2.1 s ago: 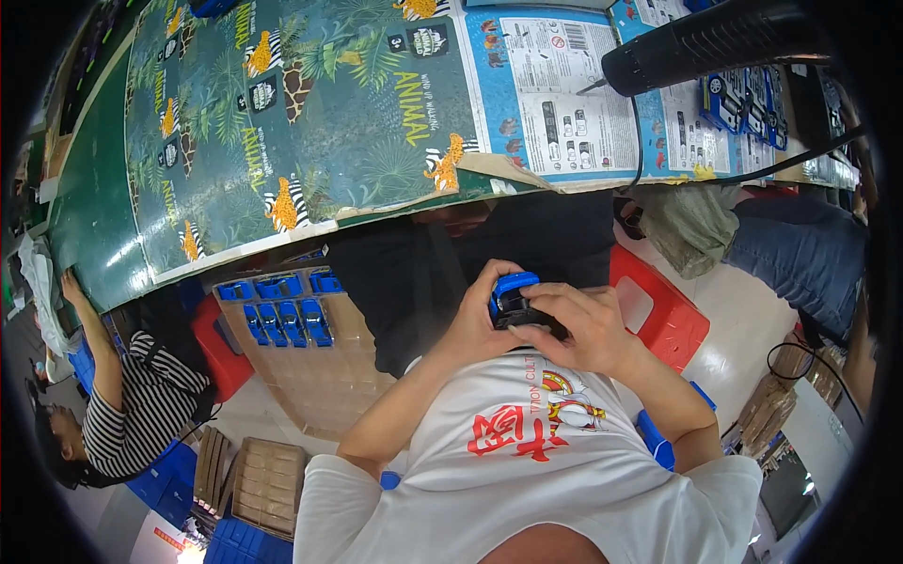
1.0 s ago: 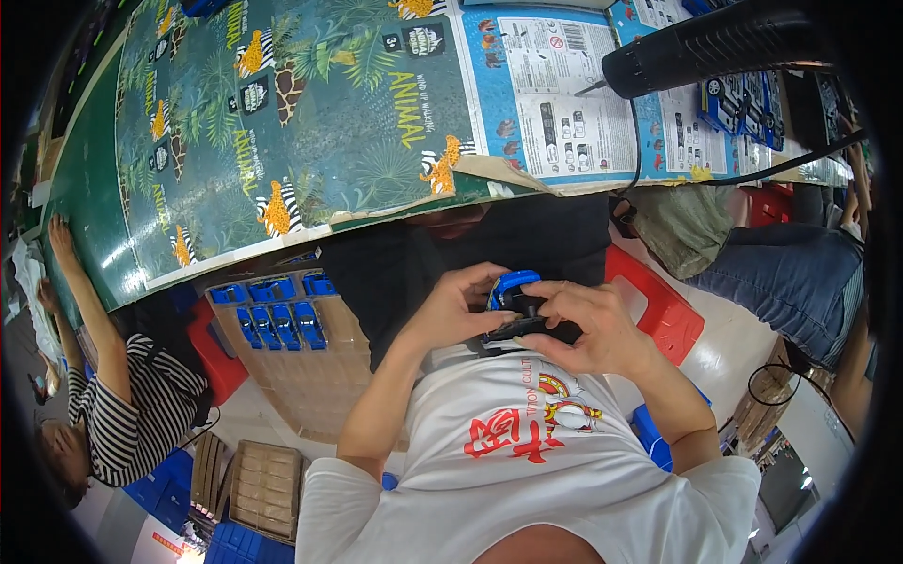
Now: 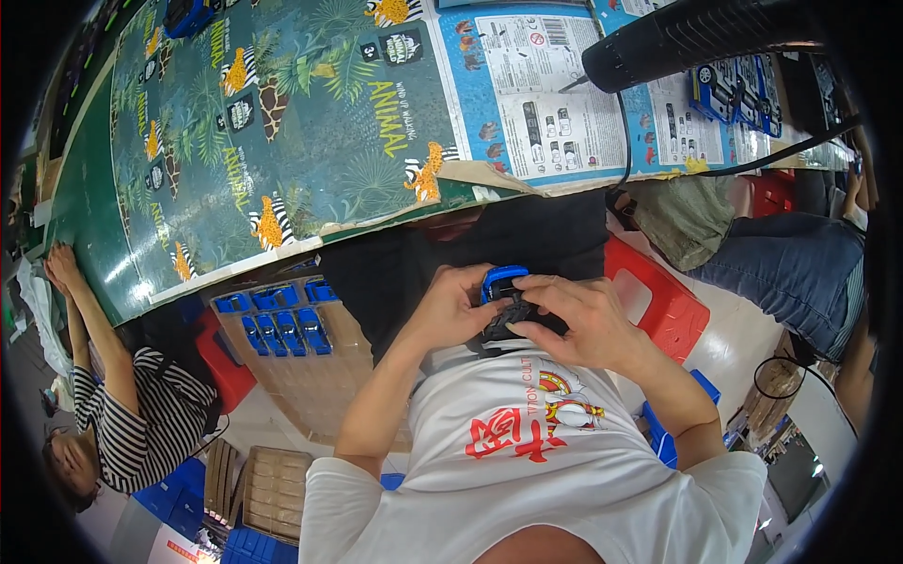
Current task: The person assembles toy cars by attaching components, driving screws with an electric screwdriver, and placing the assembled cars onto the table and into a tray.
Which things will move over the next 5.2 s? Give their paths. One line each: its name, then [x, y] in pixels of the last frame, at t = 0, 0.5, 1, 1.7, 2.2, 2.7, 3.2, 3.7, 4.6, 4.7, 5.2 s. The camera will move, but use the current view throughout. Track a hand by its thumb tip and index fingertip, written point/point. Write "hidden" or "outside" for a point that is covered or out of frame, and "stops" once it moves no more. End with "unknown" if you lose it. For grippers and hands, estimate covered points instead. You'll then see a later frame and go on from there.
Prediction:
blue toy car with black chassis: [505, 302] [501, 307] [508, 300] [499, 304] [498, 295] [496, 297] [496, 302] [493, 300] [453, 275] [450, 273] [475, 289]
left hand: [507, 304]/[516, 283] [496, 318]/[514, 284] [500, 302]/[512, 274] [492, 307]/[510, 270] [512, 297]/[510, 268] [507, 292]/[508, 267] [508, 298]/[505, 275] [504, 298]/[502, 276] [452, 254]/[461, 241] [451, 253]/[457, 240] [489, 275]/[480, 251]
right hand: [524, 332]/[531, 303] [520, 332]/[526, 308] [531, 311]/[533, 286] [523, 311]/[515, 279] [517, 282]/[510, 247] [497, 269]/[500, 262] [492, 281]/[489, 264] [483, 282]/[479, 266] [474, 316]/[474, 307] [473, 315]/[472, 309] [485, 261]/[486, 244]

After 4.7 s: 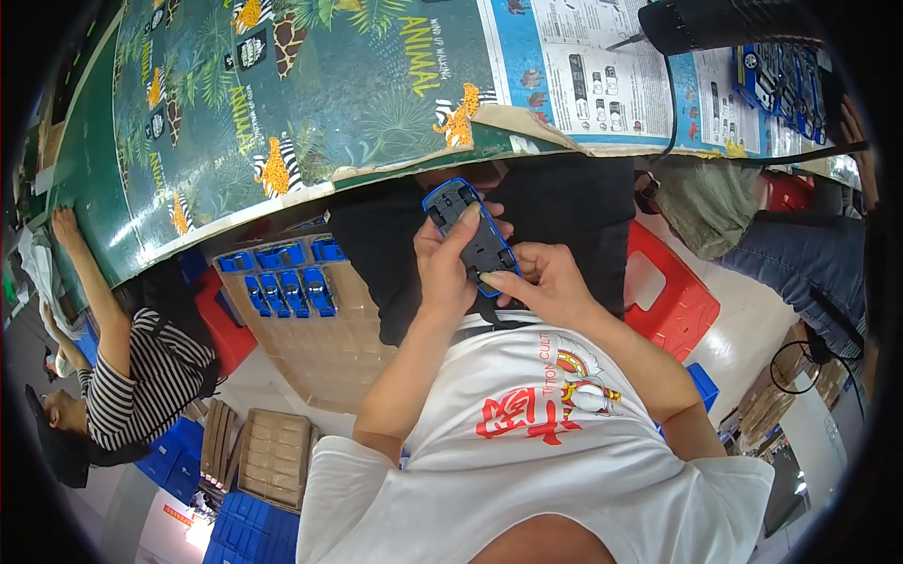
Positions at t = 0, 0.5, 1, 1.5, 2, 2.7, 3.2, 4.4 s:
blue toy car with black chassis: [470, 235] [497, 254] [507, 260] [486, 251] [494, 267] [462, 45] [461, 52] [476, 53]
black electric screwdriver: [731, 20] [731, 20] [731, 20] [731, 20] [731, 20] hidden hidden [753, 19]
left hand: [472, 213]/[479, 200] [512, 240]/[503, 213] [525, 252]/[519, 225] [498, 231]/[499, 210] [518, 255]/[512, 216] [489, 1]/outside [487, 2]/outside [513, 9]/outside
right hand: [491, 282]/[489, 275] [510, 224]/[511, 206] [514, 224]/[497, 211] [548, 291]/[538, 255] [778, 191]/[787, 136] unknown

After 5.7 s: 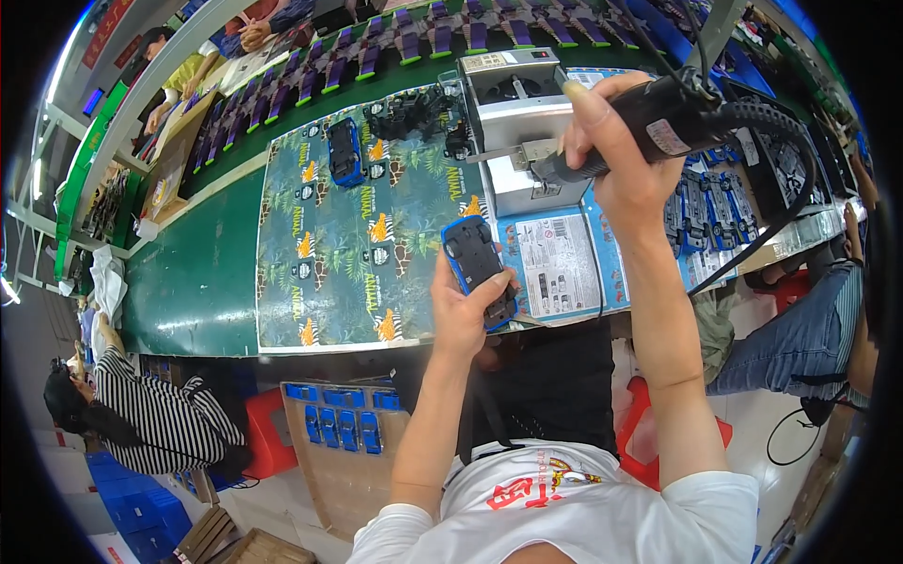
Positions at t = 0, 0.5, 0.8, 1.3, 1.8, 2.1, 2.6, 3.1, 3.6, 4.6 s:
blue toy car with black chassis: [478, 272] [474, 263] [458, 280] [453, 277] [451, 274] [462, 297] [371, 285] [156, 293] stops
black electric screwdriver: [632, 131] [607, 124] [627, 239] [600, 264] [602, 267] [601, 237] [666, 276] [652, 258] [730, 324] [684, 294]
blue toy car with black chassis: hidden hidden hidden hidden hidden hidden hidden hidden [630, 200] [502, 305]
left hand: [508, 279]/[482, 236] [481, 252]/[469, 233] [484, 248]/[470, 232] [484, 245]/[476, 230] [474, 239]/[481, 228] [432, 231]/[480, 216] [460, 255]/[455, 209] [333, 276]/[315, 242] [636, 221]/[616, 182] [496, 269]/[508, 269]
right hand: [567, 98]/[578, 111] [546, 110]/[555, 141] [598, 244]/[585, 233] [519, 307]/[537, 277] [526, 320]/[541, 286] [551, 281]/[545, 259] [632, 284]/[636, 263] [627, 263]/[630, 248] [714, 344]/[713, 311] [682, 306]/[672, 275]

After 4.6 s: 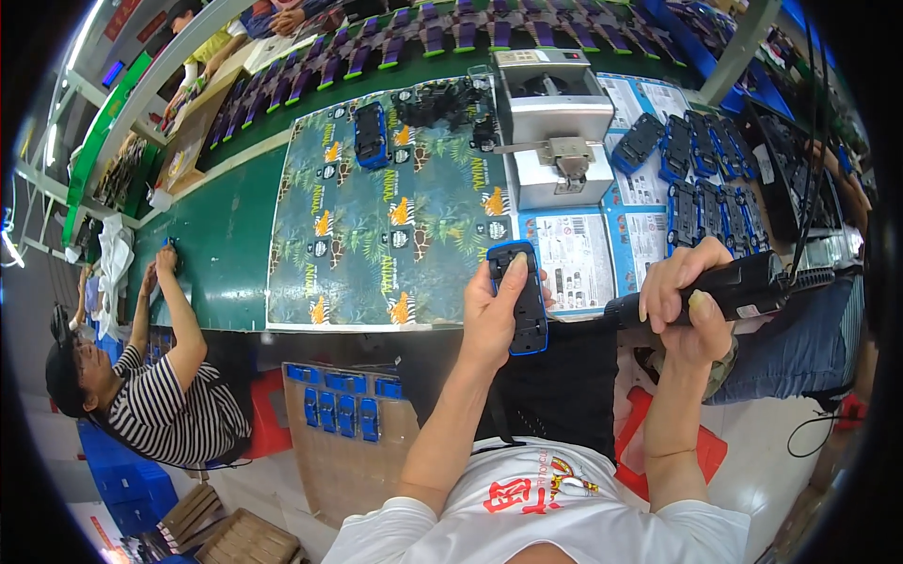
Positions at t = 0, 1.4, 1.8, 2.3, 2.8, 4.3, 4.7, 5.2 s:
black electric screwdriver: [698, 296] [651, 121] [683, 206] [644, 251] [629, 264] [669, 243] [626, 258] [629, 257]
blue toy car with black chassis: [518, 296] [544, 251] [508, 277] [506, 273] [510, 270] [508, 244] [506, 243] [517, 242]
left hand: [516, 260]/[526, 261] [533, 270]/[538, 267] [539, 266]/[537, 255] [538, 262]/[537, 254] [538, 263]/[535, 252] [504, 250]/[472, 207] stops
right hand: [698, 304]/[689, 275] [581, 95]/[597, 114] [706, 180]/[678, 167] [598, 256]/[610, 230] [545, 281]/[575, 248] [666, 229]/[642, 219] [568, 283]/[581, 262] [582, 281]/[587, 259]

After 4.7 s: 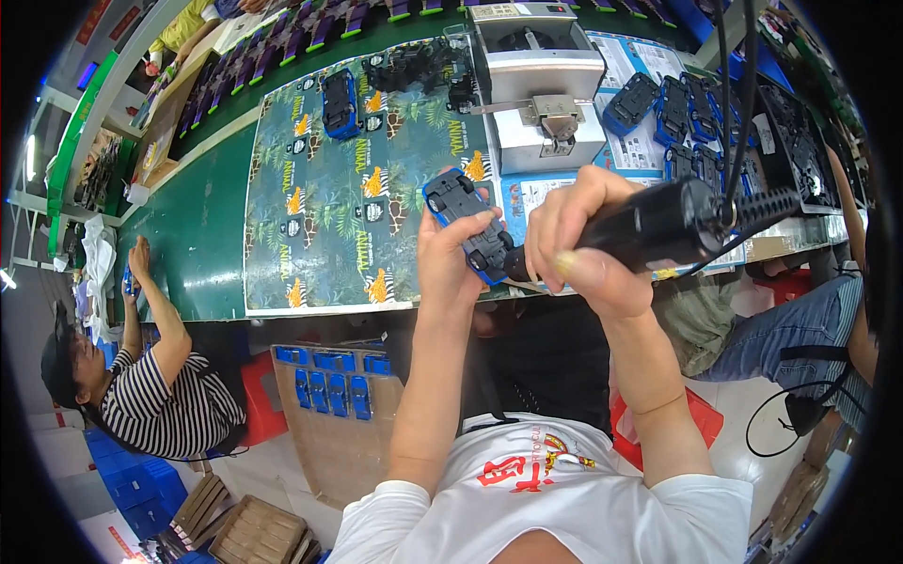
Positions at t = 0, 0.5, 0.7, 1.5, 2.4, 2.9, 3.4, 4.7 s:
black electric screwdriver: [624, 233] [627, 232] [628, 231] [692, 272] [747, 328] [793, 277] [669, 88] [652, 216]
blue toy car with black chassis: [470, 227] [472, 228] [475, 229] [364, 208] [129, 234] stops
blue toy car with black chassis: hidden hidden hidden hidden [661, 175] [523, 244] [520, 255] [519, 260]
left hand: [485, 218]/[453, 173] [484, 220]/[455, 175] [482, 217]/[458, 179] [434, 243]/[415, 176] [652, 184]/[610, 135] [496, 212]/[503, 210] [519, 231]/[513, 220] [538, 233]/[528, 216]
right hand: [555, 263]/[571, 236] [573, 260]/[578, 233] [564, 262]/[571, 231] [715, 291]/[694, 252] [694, 365]/[697, 317] [797, 271]/[777, 238] [579, 51]/[598, 61] [585, 210]/[597, 192]

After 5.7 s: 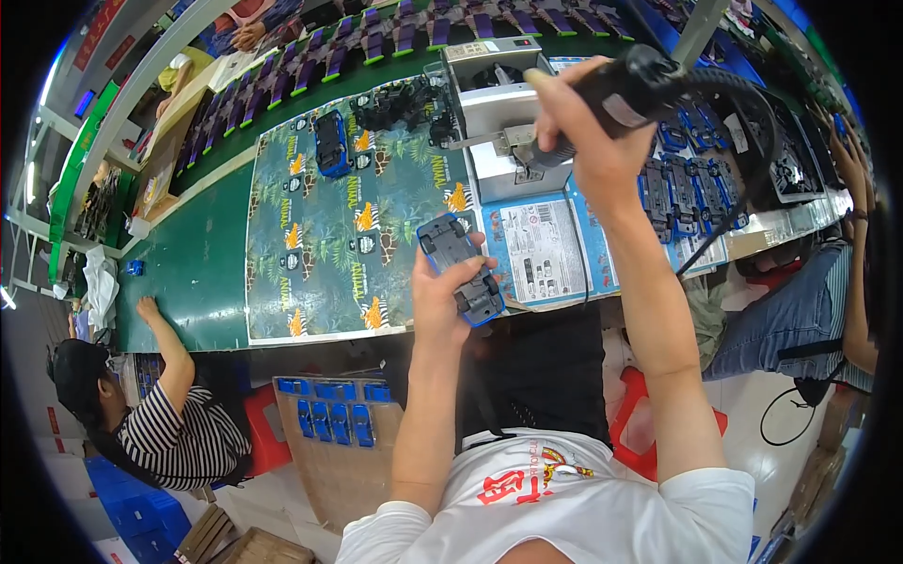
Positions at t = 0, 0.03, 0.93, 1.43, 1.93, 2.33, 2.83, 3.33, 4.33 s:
black electric screwdriver: [604, 107] [595, 105] [582, 251] [588, 276] [594, 284] [669, 306] [707, 313] [712, 337] [717, 187]
blue toy car with black chassis: [460, 269] [459, 270] [455, 266] [456, 266] [457, 271] [450, 218] [228, 258] stops
blue toy car with black chassis: hidden hidden hidden hidden hidden hidden [643, 194] [643, 194] [488, 266]
left hand: [473, 262]/[452, 225] [473, 262]/[449, 222] [477, 259]/[453, 227] [470, 255]/[458, 234] [456, 242]/[462, 233] [478, 238]/[458, 193] [314, 262]/[287, 225] [594, 206]/[568, 176] [476, 236]/[483, 231]
right hand: [548, 82]/[561, 94] [533, 81]/[547, 96] [520, 278]/[531, 258] [522, 315]/[535, 282] [517, 326]/[534, 288] [670, 378]/[663, 297] [666, 363]/[662, 314] [655, 387]/[655, 341] [730, 152]/[704, 141]

